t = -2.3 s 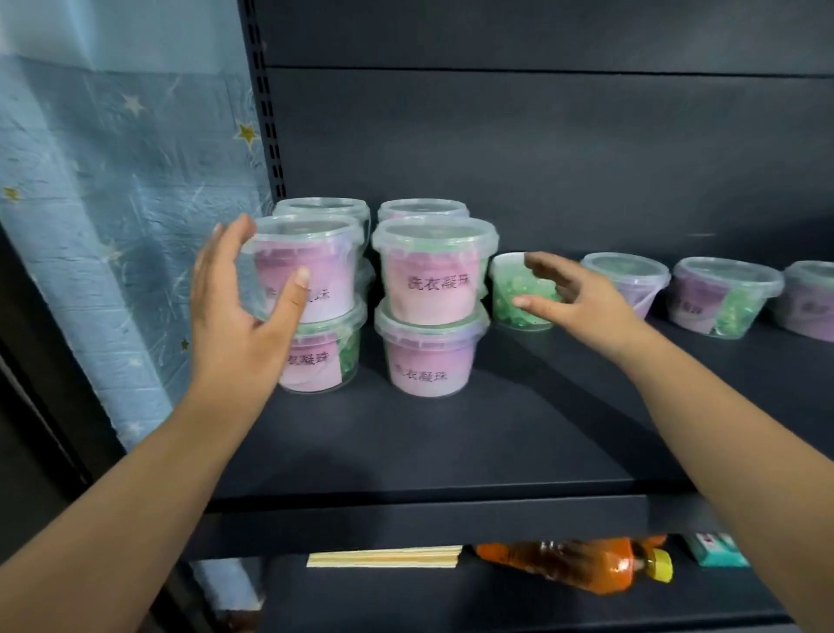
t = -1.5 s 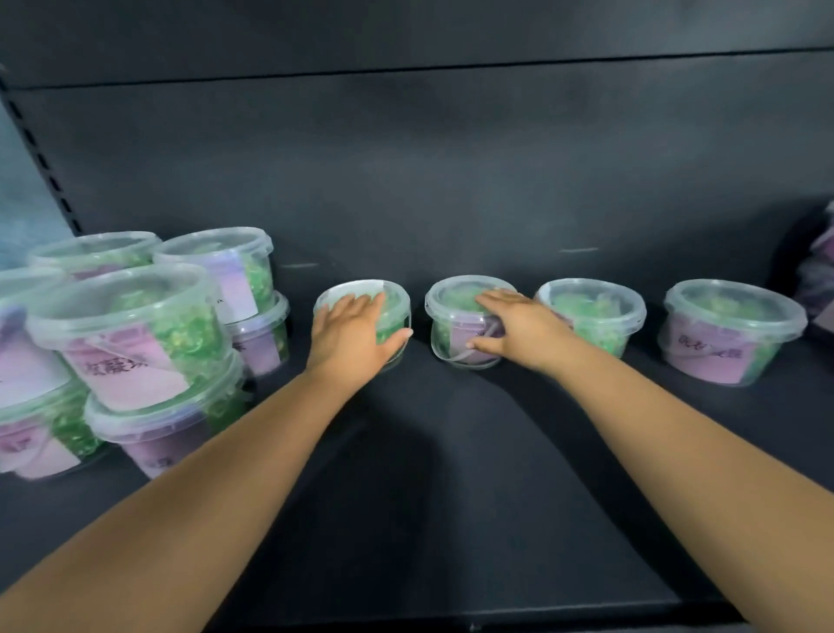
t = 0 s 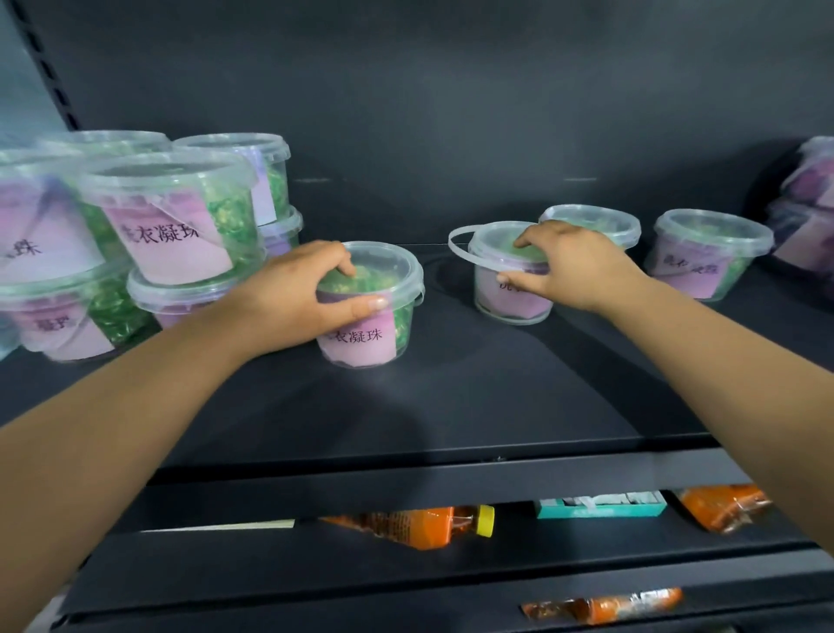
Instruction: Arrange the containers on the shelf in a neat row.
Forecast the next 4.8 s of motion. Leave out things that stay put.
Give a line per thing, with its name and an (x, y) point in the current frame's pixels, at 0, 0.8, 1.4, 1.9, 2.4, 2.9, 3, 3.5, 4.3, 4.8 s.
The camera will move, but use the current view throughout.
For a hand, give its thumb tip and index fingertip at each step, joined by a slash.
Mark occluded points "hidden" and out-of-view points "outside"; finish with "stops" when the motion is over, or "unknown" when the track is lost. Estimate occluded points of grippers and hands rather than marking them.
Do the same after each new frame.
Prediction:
clear tub of green laundry pods: (369, 304) (364, 302) (347, 346) (157, 396) (31, 383) (28, 368) (36, 365) (91, 354) (82, 363) (82, 363)
clear tub of green laundry pods: (512, 271) (516, 274) (484, 333) (270, 427) outside outside outside outside outside outside
left hand: (391, 302)/(359, 274) (363, 312)/(361, 272) (301, 406)/(329, 324) (96, 499)/(98, 382) outside outside outside outside outside/(110, 350) (549, 275)/(541, 242)
right hand: (498, 271)/(515, 234) (512, 273)/(529, 233) (480, 336)/(515, 288) (314, 405)/(346, 330) (81, 443)/(165, 352) outside/(94, 347) outside/(90, 340) (48, 416)/(118, 341) (253, 400)/(292, 345) (717, 311)/(735, 294)

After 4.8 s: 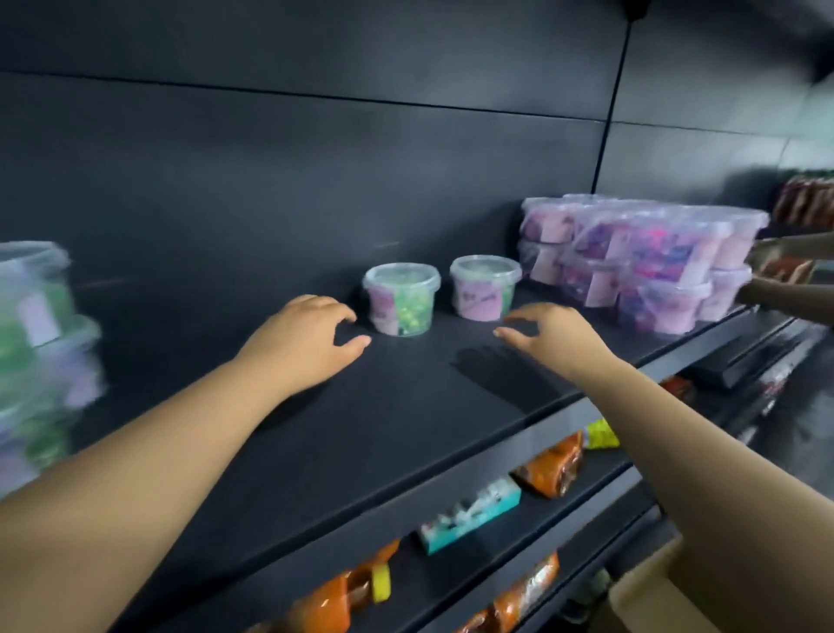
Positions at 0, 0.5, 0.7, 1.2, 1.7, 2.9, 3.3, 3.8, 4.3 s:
clear tub of green laundry pods: (401, 299) (407, 296) (420, 304) (411, 322) (302, 303) outside outside outside outside
clear tub of green laundry pods: (483, 287) (482, 285) (484, 291) (485, 309) (415, 287) outside outside outside outside
left hand: (372, 332)/(361, 305) (417, 302)/(395, 269) (437, 311)/(419, 274) (422, 332)/(407, 291) (315, 332)/(282, 248) unknown
right hand: (495, 330)/(505, 314) (479, 286)/(483, 263) (488, 294)/(487, 273) (489, 323)/(487, 285) (417, 297)/(413, 247) outside outside outside outside

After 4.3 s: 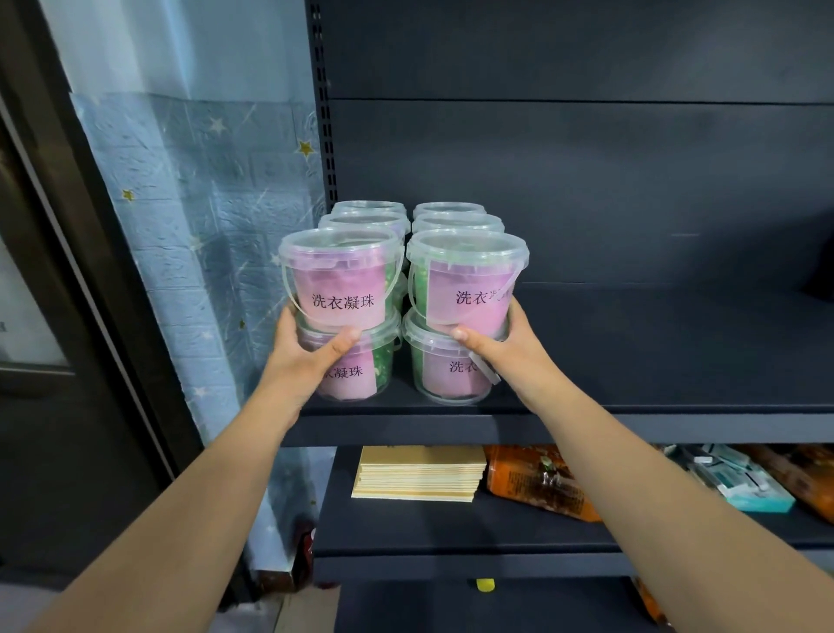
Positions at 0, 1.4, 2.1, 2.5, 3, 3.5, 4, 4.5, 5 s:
clear tub of green laundry pods: (453, 363) hidden hidden hidden hidden (409, 368) stops
stack of two purple laundry pod tubs: outside outside outside outside (682, 285) (541, 260) (530, 256) (544, 210) (544, 210)
stack of two purple laundry pod tubs: hidden outside outside outside (809, 278) (634, 255) (624, 251) (622, 210) (622, 210)
left hand: (361, 336)/(320, 291) outside outside outside (734, 334)/(647, 274) (560, 296)/(524, 263) (547, 292)/(533, 262) (755, 284)/(732, 251) outside
right hand: (450, 326)/(473, 282) outside outside outside (792, 317)/(822, 279) (615, 283)/(653, 255) (603, 284)/(653, 253) (822, 259)/(827, 247) outside

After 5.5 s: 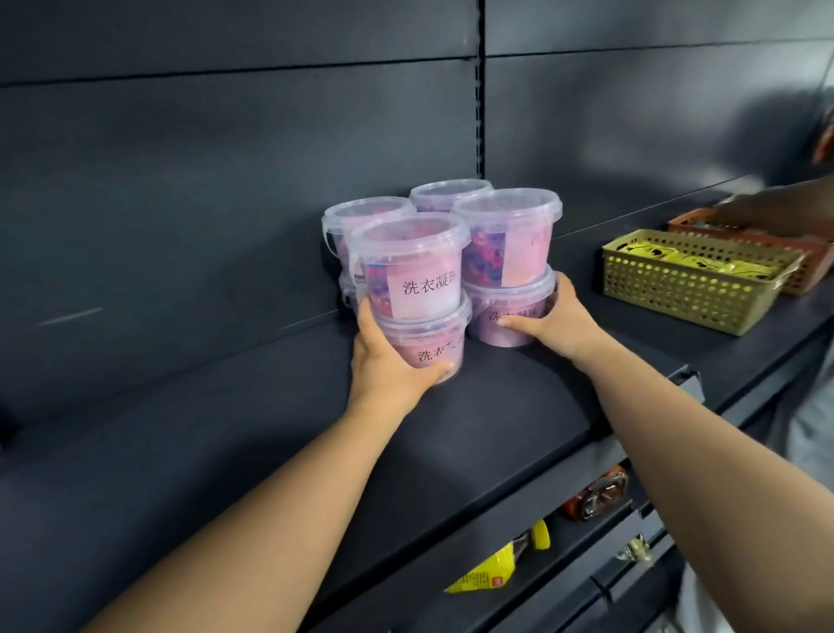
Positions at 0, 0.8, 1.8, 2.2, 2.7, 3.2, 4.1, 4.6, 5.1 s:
stack of two purple laundry pod tubs: (412, 298) (22, 456) outside outside outside outside stops
stack of two purple laundry pod tubs: (508, 268) (157, 429) outside outside outside outside stops
stack of two purple laundry pod tubs: (354, 235) (354, 235) (354, 235) (354, 235) (354, 235) (354, 235) (378, 265) (358, 285) (80, 476)
stack of two purple laundry pod tubs: (448, 196) (448, 196) (448, 196) (448, 196) (448, 196) (448, 196) (456, 243) (454, 256) (301, 383)
left hand: (451, 361)/(363, 289) (66, 564)/outside outside outside outside outside (405, 309)/(334, 275) (386, 333)/(323, 292) outside/(86, 445)
right hand: (496, 323)/(533, 273) (194, 505)/(259, 386) outside outside outside outside/(32, 411) (444, 273)/(484, 239) (439, 292)/(474, 252) (270, 458)/(354, 352)

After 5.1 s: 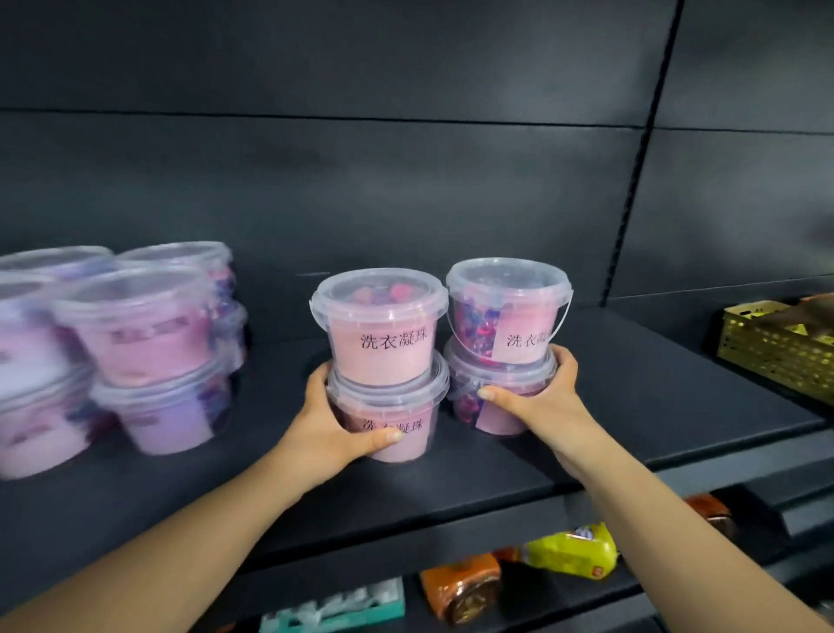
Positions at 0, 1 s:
stack of two purple laundry pod tubs: (384, 364) outside
stack of two purple laundry pod tubs: (506, 346) outside
left hand: (408, 453)/(348, 356) outside
right hand: (476, 392)/(533, 337) (32, 527)/(192, 413)

